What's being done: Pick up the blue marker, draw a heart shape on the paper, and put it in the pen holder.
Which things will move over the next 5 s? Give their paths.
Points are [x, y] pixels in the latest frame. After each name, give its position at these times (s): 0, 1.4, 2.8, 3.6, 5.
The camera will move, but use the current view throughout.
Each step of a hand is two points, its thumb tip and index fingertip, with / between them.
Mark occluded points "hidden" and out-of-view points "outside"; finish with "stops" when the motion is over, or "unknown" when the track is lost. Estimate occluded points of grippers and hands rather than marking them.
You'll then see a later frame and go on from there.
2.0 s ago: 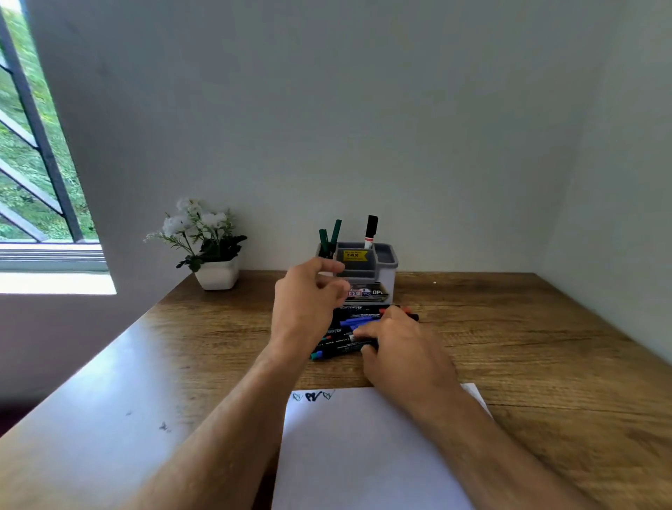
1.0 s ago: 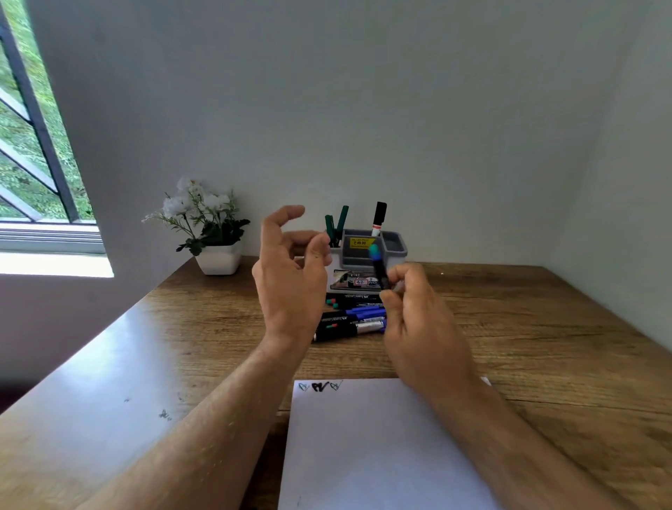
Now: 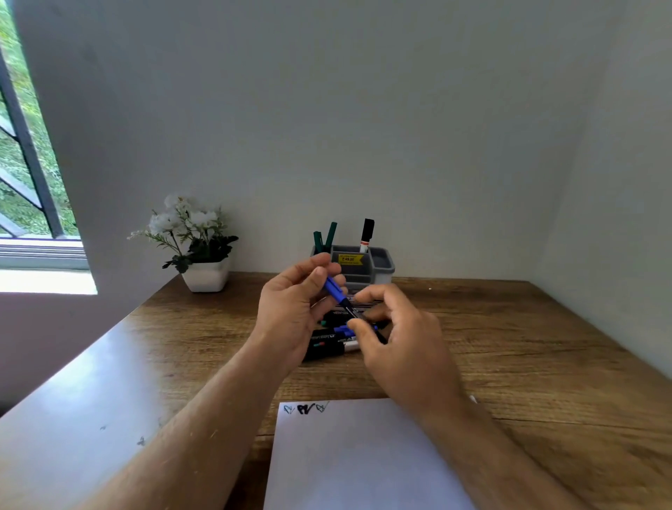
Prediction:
thin blue marker with teal end: [354, 311] [378, 309] [378, 356] [380, 356] [381, 331]
right hand: [349, 321]/[353, 296] [369, 308]/[364, 317] [339, 389]/[348, 398] [338, 388]/[352, 393] [360, 322]/[369, 321]

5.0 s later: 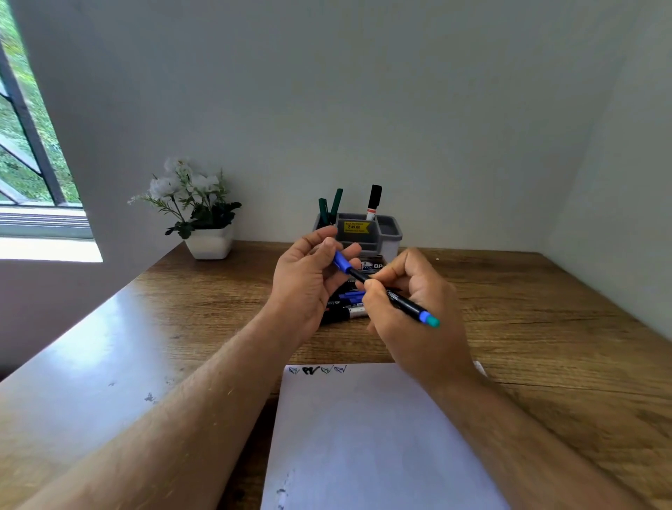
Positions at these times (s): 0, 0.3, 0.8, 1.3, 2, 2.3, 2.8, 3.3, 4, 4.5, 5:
thin blue marker with teal end: [388, 294] [373, 287] [378, 259] [376, 266] [377, 174] [382, 192] [390, 211] stops
thick blue marker with silver band: [343, 314] [343, 314] [343, 314] [343, 314] [343, 314] [343, 314] [343, 314] [343, 314] [342, 314] [330, 317] [401, 227]
left hand: [328, 243]/[335, 233] [328, 241]/[329, 229] [329, 233]/[332, 236] [334, 242]/[337, 238] [369, 152]/[368, 123] [381, 170]/[380, 143] [386, 201]/[378, 173] [346, 184]/[329, 173] [318, 230]/[313, 225] [306, 221]/[322, 235] [329, 228]/[347, 237]
right hand: [367, 285]/[376, 284] [360, 288]/[354, 261] [401, 262]/[395, 255] [404, 270]/[394, 278] [398, 308]/[387, 293] [395, 311]/[385, 290] [391, 311]/[384, 294] [393, 291]/[386, 291] [351, 317]/[336, 297] [341, 311]/[335, 299] [396, 226]/[388, 231]

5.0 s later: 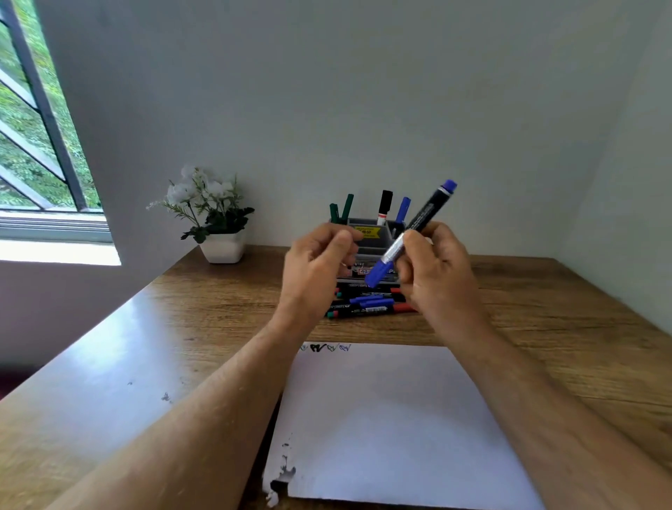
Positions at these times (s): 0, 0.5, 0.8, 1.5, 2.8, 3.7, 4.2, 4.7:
thick blue marker with silver band: [412, 232] [378, 258] [384, 268] [413, 263] [401, 311] [399, 307] [399, 307] [407, 295]
left hand: [340, 233]/[358, 242] [331, 232]/[336, 241] [346, 234]/[351, 233] [326, 225]/[334, 218] [334, 246]/[337, 245] [337, 248]/[338, 244] [336, 247]/[338, 243] [332, 244]/[343, 236]
right hand: [407, 231]/[399, 237] [375, 258]/[380, 255] [376, 272]/[375, 261] [388, 246]/[388, 272] [366, 323]/[360, 323] [366, 320]/[377, 339] [368, 322]/[380, 339] [372, 287]/[377, 281]

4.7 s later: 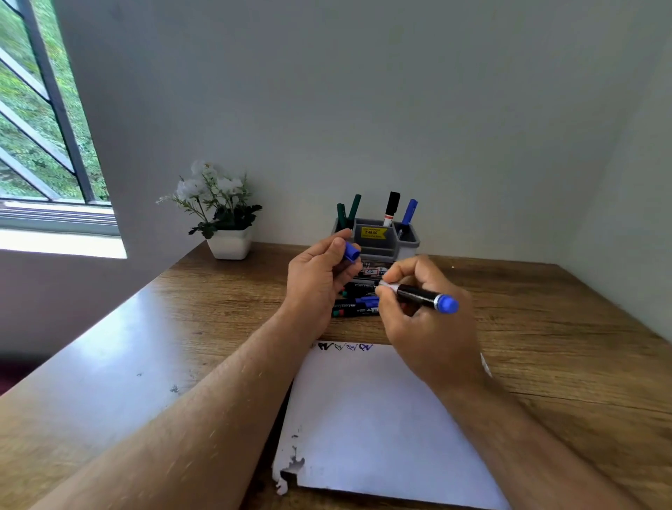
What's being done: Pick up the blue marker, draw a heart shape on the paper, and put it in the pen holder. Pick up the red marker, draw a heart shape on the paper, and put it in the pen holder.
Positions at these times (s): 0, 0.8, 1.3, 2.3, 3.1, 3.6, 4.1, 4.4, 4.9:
thick blue marker with silver band: [415, 295] [387, 281] [384, 280] [370, 187] [374, 209] [382, 207] stops
left hand: [340, 243]/[351, 236] [350, 243]/[353, 245] [348, 233]/[350, 241] [380, 179]/[361, 135] [377, 203]/[376, 182] [351, 207]/[359, 170] [337, 273]/[364, 263] [342, 274]/[369, 262] [344, 256]/[360, 241]
right hand: [380, 286]/[386, 281] [376, 286]/[380, 271] [379, 288]/[383, 283] [398, 298]/[386, 276] [386, 307]/[376, 290] [391, 309]/[385, 289] [400, 308]/[385, 283] [393, 309]/[380, 293] [387, 303]/[381, 297]

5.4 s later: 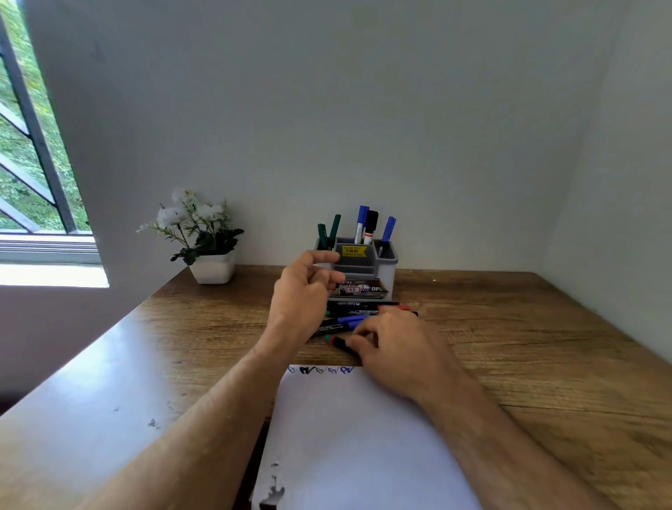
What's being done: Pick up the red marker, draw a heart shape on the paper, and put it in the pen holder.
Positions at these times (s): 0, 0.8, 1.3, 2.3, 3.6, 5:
thin red marker with teal end: [348, 347] [358, 292] [373, 295] [382, 295] [388, 332] [404, 321]
left hand: [321, 269]/[336, 254] [321, 259]/[335, 275] [349, 263]/[347, 275] [323, 255]/[328, 262] [330, 266]/[332, 273] [332, 266]/[339, 263]
right hand: [344, 331]/[349, 329] [355, 301]/[354, 292] [361, 291]/[363, 275] [385, 302]/[377, 278] [362, 355]/[373, 365] [365, 314]/[369, 311]

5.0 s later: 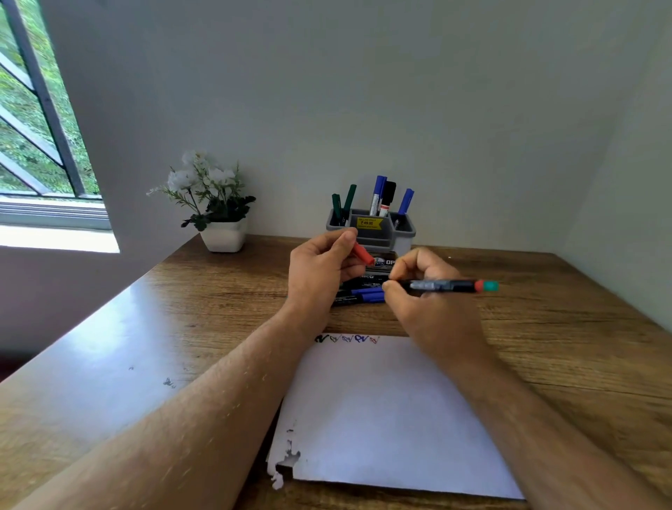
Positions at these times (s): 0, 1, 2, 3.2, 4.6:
thin red marker with teal end: [436, 286] [404, 280] [375, 262] [382, 167] [404, 211]
left hand: [348, 235]/[356, 232] [348, 234]/[351, 236] [328, 227]/[329, 228] [389, 156]/[377, 109] [374, 236]/[371, 216]
right hand: [383, 285]/[388, 281] [382, 271]/[388, 266] [378, 269]/[381, 264] [385, 290]/[373, 283] [387, 308]/[376, 276]

